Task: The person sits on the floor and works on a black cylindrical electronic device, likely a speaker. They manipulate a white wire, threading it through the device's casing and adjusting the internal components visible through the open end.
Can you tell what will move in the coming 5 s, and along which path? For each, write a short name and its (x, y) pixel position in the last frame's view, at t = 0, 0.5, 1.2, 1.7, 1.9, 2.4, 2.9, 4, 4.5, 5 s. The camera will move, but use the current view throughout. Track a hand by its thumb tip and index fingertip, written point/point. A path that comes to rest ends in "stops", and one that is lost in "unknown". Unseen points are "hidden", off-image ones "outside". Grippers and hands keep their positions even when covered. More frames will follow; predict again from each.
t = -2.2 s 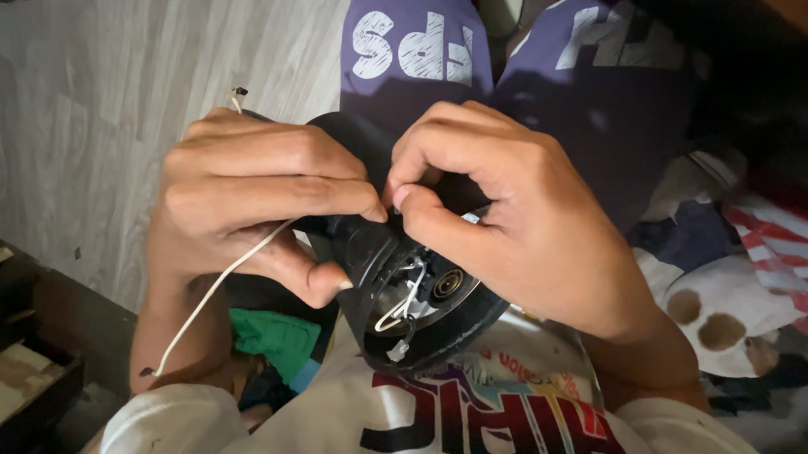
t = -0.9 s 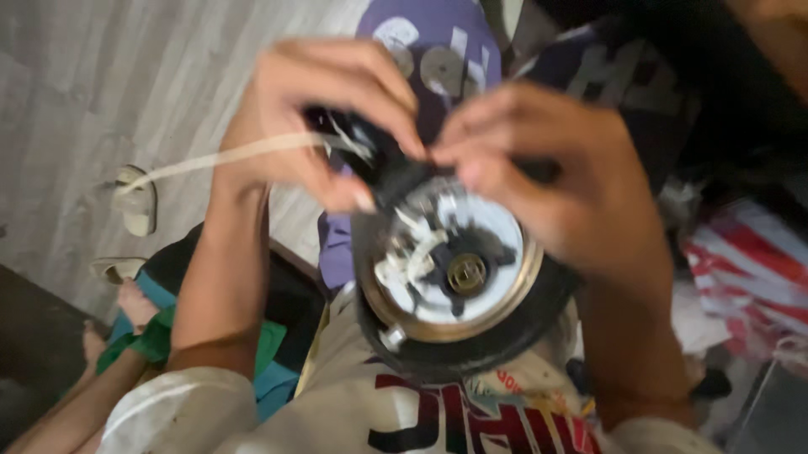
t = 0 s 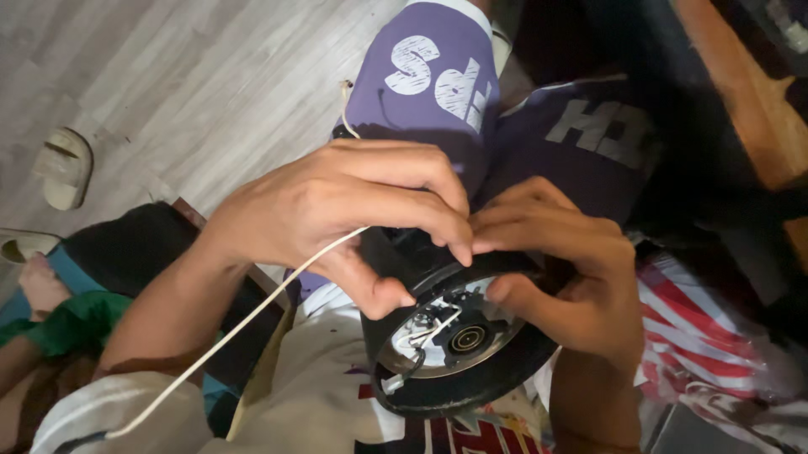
black electric kettle body: (448, 303) (441, 288) (431, 288) (430, 273) (429, 275) (429, 286) (422, 285) (451, 263) (449, 252) (444, 258)
white wire with black terminal: (278, 293) (267, 254) (302, 313) (320, 292) (315, 291) (274, 288) (267, 255) (312, 184) (345, 97) (316, 118)
left hand: (405, 295)/(451, 249) (403, 285)/(435, 227) (395, 298)/(443, 225) (404, 275)/(440, 200) (391, 279)/(425, 203) (369, 255)/(409, 196) (361, 227)/(383, 161) (392, 166)/(405, 151) (402, 117)/(420, 87) (376, 104)/(421, 93)
right hand: (484, 294)/(478, 243) (474, 272)/(468, 233) (464, 265)/(462, 222) (467, 260)/(454, 213) (460, 267)/(450, 223) (470, 284)/(422, 214) (441, 226)/(407, 189) (483, 188)/(491, 179) (459, 205)/(457, 176) (479, 199)/(467, 173)

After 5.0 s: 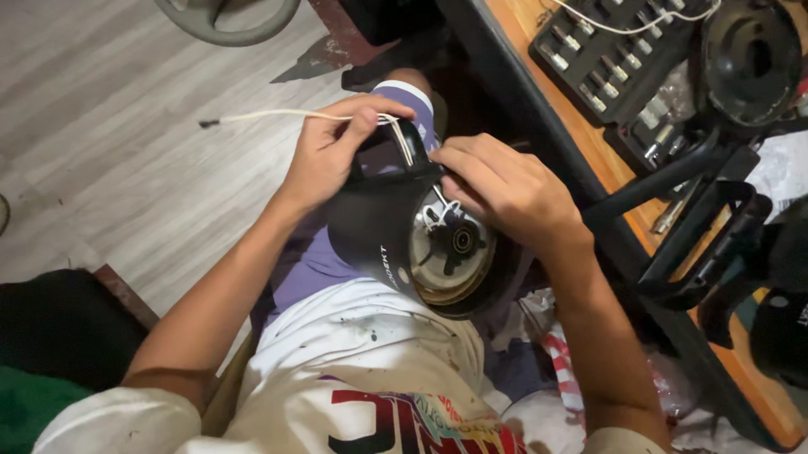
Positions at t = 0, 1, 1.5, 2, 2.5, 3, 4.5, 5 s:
black electric kettle body: (419, 233) (416, 213) (413, 209) (401, 213) (401, 211) (398, 228) (417, 247) (433, 244)
white wire with black terminal: (328, 116) (344, 122) (310, 129) (306, 129) (304, 123) (326, 130) (328, 167) (363, 181)
left hand: (373, 111)/(399, 116) (391, 137)/(400, 131) (390, 136)/(395, 138) (391, 142)/(392, 144) (393, 132)/(389, 138) (377, 146)/(403, 141) (377, 162)/(370, 165) (359, 181)/(365, 171)
right hand: (445, 179)/(440, 151) (443, 178)/(438, 159) (437, 166)/(407, 144) (433, 160)/(404, 147) (436, 154)/(403, 137) (443, 170)/(428, 142) (465, 222)/(470, 208) (500, 211)/(515, 204)

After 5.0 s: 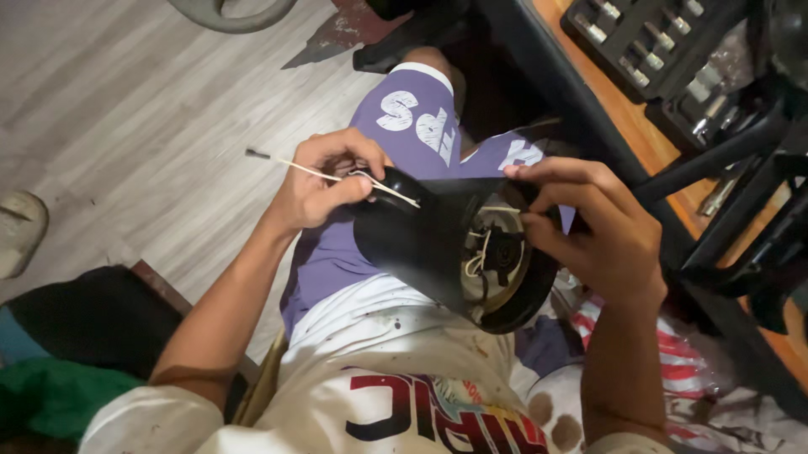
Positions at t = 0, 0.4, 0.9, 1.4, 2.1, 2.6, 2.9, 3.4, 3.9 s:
black electric kettle body: (448, 246) (453, 245) (453, 248) (457, 244) (466, 239) (451, 249) (455, 253) (452, 260) (424, 271)
white wire with black terminal: (372, 184) (382, 192) (420, 205) (421, 211) (425, 198) (427, 204) (437, 202) (441, 206) (415, 210)
left hand: (369, 183)/(376, 172) (360, 170)/(349, 168) (362, 163)/(366, 178) (352, 136)/(351, 126) (437, 225)/(436, 172) (438, 214)/(435, 192) (435, 211)/(432, 194) (441, 213)/(446, 196) (364, 224)/(370, 202)
right hand: (518, 210)/(535, 202) (511, 211)/(533, 207) (559, 204)/(566, 209) (536, 225)/(544, 220) (517, 204)/(513, 204) (524, 192)/(529, 159) (519, 199)/(527, 168) (522, 200)/(521, 175) (498, 219)/(495, 205)

